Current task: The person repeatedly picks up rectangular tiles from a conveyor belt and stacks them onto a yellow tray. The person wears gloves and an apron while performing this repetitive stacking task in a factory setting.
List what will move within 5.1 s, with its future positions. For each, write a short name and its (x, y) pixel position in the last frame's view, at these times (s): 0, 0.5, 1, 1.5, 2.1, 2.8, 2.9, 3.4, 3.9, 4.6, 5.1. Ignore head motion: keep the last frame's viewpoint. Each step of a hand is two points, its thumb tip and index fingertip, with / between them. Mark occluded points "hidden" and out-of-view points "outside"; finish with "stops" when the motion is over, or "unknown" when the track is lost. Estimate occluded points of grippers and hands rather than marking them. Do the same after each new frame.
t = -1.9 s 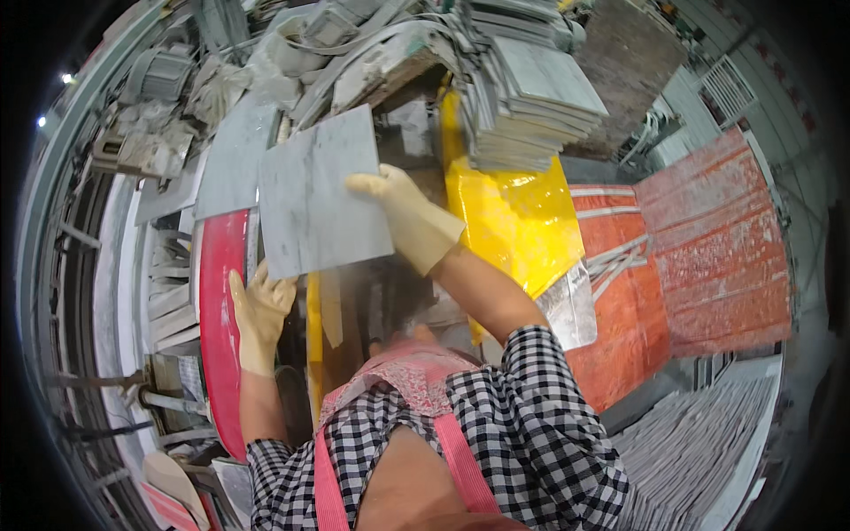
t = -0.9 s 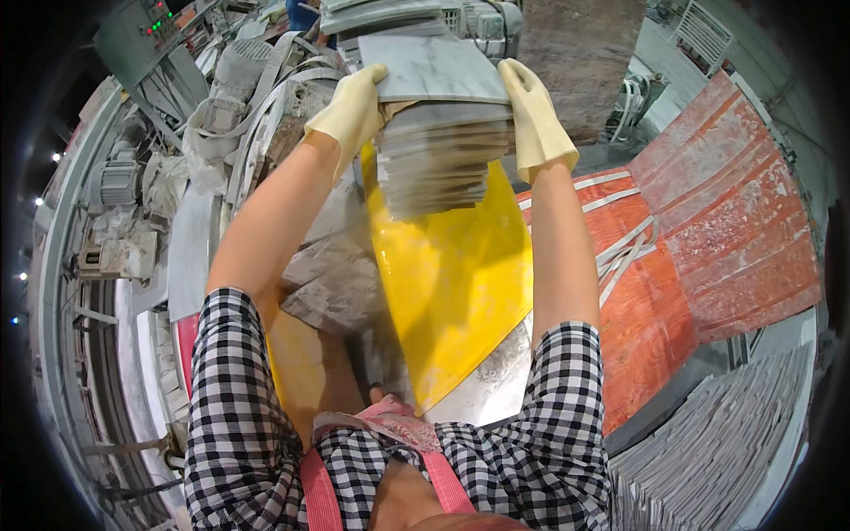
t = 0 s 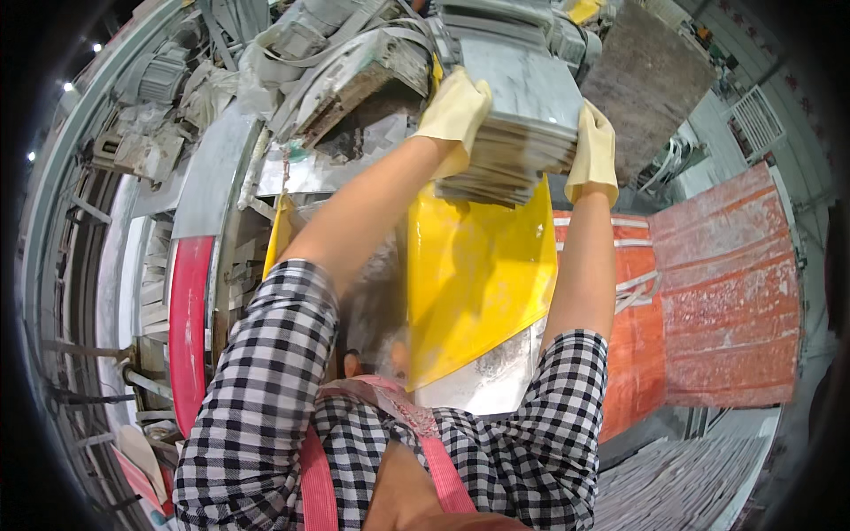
gray marble tile: (522, 82) (527, 82) (527, 82) (484, 76) (486, 78) (523, 88) (542, 89) (542, 89) hidden hidden (571, 121)
gray marble tile: (210, 189) (210, 189) (211, 199) (208, 203) (186, 199) (420, 75) (424, 74) (527, 72) (499, 75) (496, 77) (492, 79)
left hand: (478, 109)/(468, 91) (259, 211)/(267, 206) (222, 224)/(234, 226) (213, 228)/(219, 238) (182, 219)/(189, 234) (383, 97)/(391, 113) (410, 105)/(419, 120) (374, 86)/(390, 102) (424, 60)/(431, 73) (441, 65)/(446, 75) (449, 64)/(455, 69)
right hand: (583, 102)/(578, 98) (492, 222)/(489, 198) (458, 276)/(461, 248) (521, 84)/(525, 72) (529, 86)/(544, 89) (552, 102)/(556, 95) (538, 116)/(531, 123) (589, 90)/(572, 88) (564, 63)/(548, 67) (563, 71)/(574, 80) (588, 101)/(586, 104)

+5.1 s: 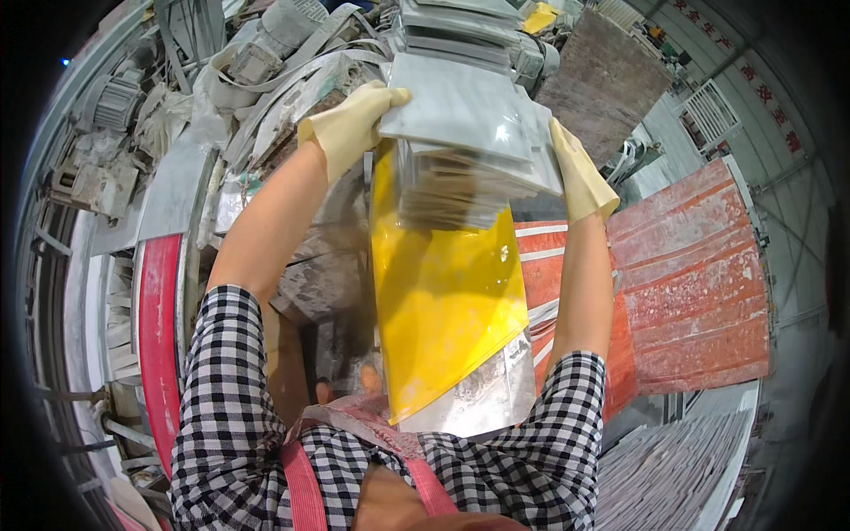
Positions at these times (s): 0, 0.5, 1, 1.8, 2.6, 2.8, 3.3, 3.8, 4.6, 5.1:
gray marble tile: (456, 105) (498, 132) (497, 125) (489, 111) stops
left hand: (411, 90)/(415, 94) (461, 108)/(449, 103) (445, 89)/(433, 89) (436, 75)/(417, 75) (181, 320)/(165, 310) (183, 322)/(168, 311) (184, 324)/(170, 318) (185, 326)/(169, 320) (192, 320)/(178, 309) (192, 323)/(178, 311)
right hand: (551, 122)/(547, 122) (550, 126)/(544, 118) (554, 116)/(558, 106) (552, 98)/(555, 93) (463, 296)/(465, 273) (474, 218)/(477, 188) (471, 145)/(434, 108) (461, 143)/(449, 121) (367, 313)/(361, 294) (383, 327)/(379, 318)

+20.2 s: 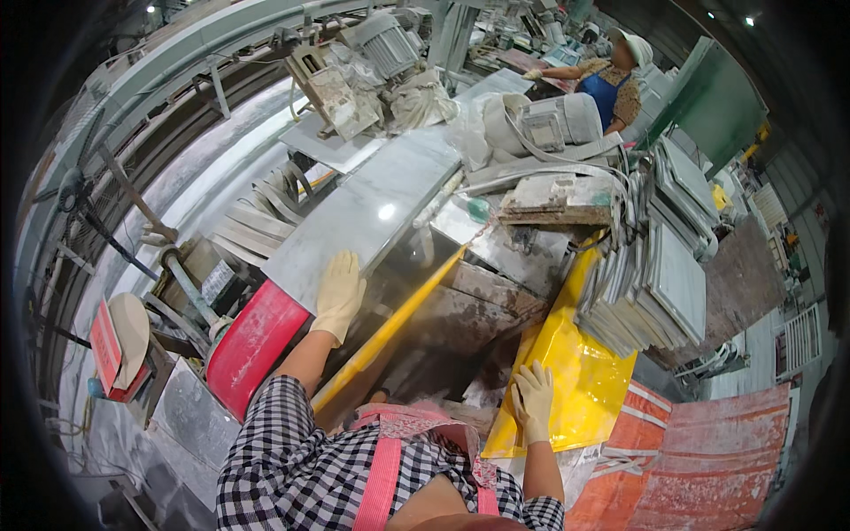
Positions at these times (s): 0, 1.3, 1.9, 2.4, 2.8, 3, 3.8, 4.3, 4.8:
gray marble tile: (317, 260) (333, 266) (477, 194) (706, 290) (691, 280) (683, 280) stops
left hand: (361, 282)/(352, 254) (285, 246)/(286, 240) (364, 155)/(374, 145) (687, 234)/(682, 235) (668, 245)/(647, 240) (658, 242)/(643, 220) (351, 258)/(343, 237) (359, 270)/(350, 250) (362, 274)/(352, 255)
right hand: (515, 384)/(516, 376) (509, 382)/(511, 377) (588, 362)/(591, 348) (724, 329)/(718, 313) (697, 304)/(696, 295) (697, 304)/(697, 297) (574, 356)/(581, 338) (516, 380)/(517, 378) (516, 381)/(518, 380)

